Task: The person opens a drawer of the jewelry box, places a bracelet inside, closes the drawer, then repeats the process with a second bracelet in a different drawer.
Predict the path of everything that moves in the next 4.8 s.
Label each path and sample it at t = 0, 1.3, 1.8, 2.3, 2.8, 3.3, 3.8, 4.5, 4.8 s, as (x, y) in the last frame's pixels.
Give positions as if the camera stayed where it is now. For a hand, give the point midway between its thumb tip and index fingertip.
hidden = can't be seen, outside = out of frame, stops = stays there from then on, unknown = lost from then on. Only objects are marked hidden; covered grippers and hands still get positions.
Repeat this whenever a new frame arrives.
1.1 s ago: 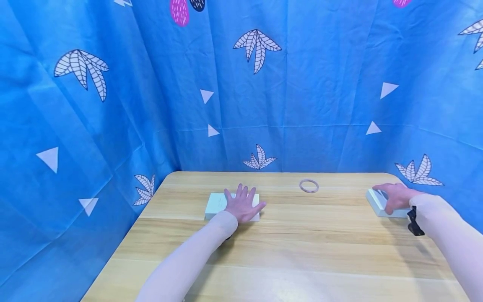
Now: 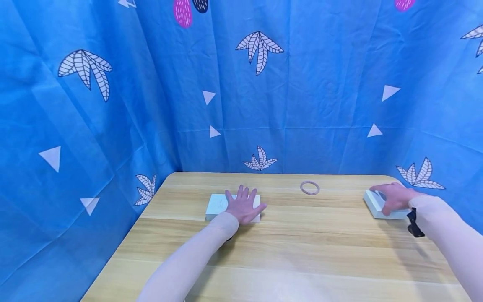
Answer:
mint green jewelry box: (383, 204) (354, 201) (339, 200) (327, 201) (317, 202) (309, 204) (300, 204) (291, 206) (290, 207)
right hand: (375, 203) (344, 200) (330, 199) (318, 200) (308, 201) (299, 202) (288, 203) (280, 205) (279, 206)

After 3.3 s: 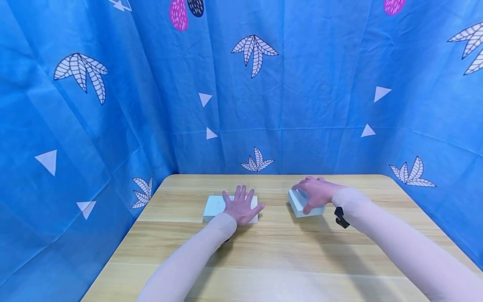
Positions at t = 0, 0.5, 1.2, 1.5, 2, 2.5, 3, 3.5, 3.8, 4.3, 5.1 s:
mint green jewelry box: (305, 203) (296, 204) (288, 206) stops
right hand: (295, 202) (285, 203) (277, 205) (276, 206) (276, 206) (285, 203) (297, 204) (305, 205) (305, 206) (303, 207) (299, 205)

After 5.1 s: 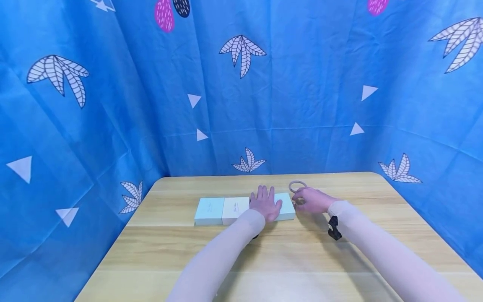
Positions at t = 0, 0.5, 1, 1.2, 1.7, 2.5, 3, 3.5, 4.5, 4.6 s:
pink drawer with black lining: hidden hidden hidden hidden hidden (294, 205) (299, 206) (302, 205) stops
right hand: (291, 206) (290, 207) (289, 207) (290, 207) (291, 207) (295, 207) (305, 206) (312, 206) (311, 197) (311, 196)

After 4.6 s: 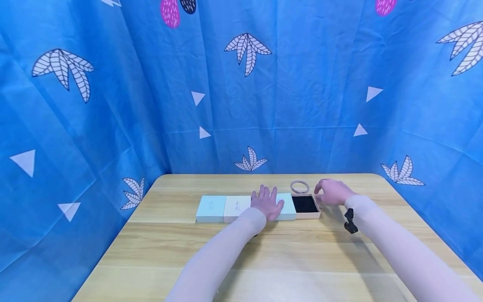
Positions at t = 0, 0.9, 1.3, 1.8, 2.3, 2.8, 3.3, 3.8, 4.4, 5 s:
right hand: (313, 196) (300, 187) (296, 186) (293, 186) (292, 187) (291, 188) (291, 187) (290, 186) (294, 187) (297, 194)

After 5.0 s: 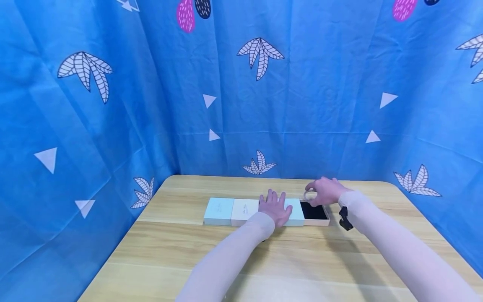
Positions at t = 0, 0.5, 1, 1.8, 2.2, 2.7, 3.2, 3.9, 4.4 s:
pale lilac bangle bracelet: (312, 195) (313, 201) (312, 205) (311, 208) (311, 210) (313, 212) (309, 211) stops
right hand: (306, 199) (306, 204) (307, 207) (304, 210) (304, 209) (308, 210) (314, 211) (320, 213) (320, 211)

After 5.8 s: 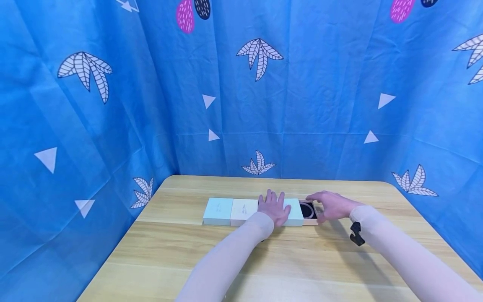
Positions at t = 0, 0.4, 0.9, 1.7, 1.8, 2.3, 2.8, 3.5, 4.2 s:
right hand: (309, 211) (307, 211) (304, 211) (301, 212) stops

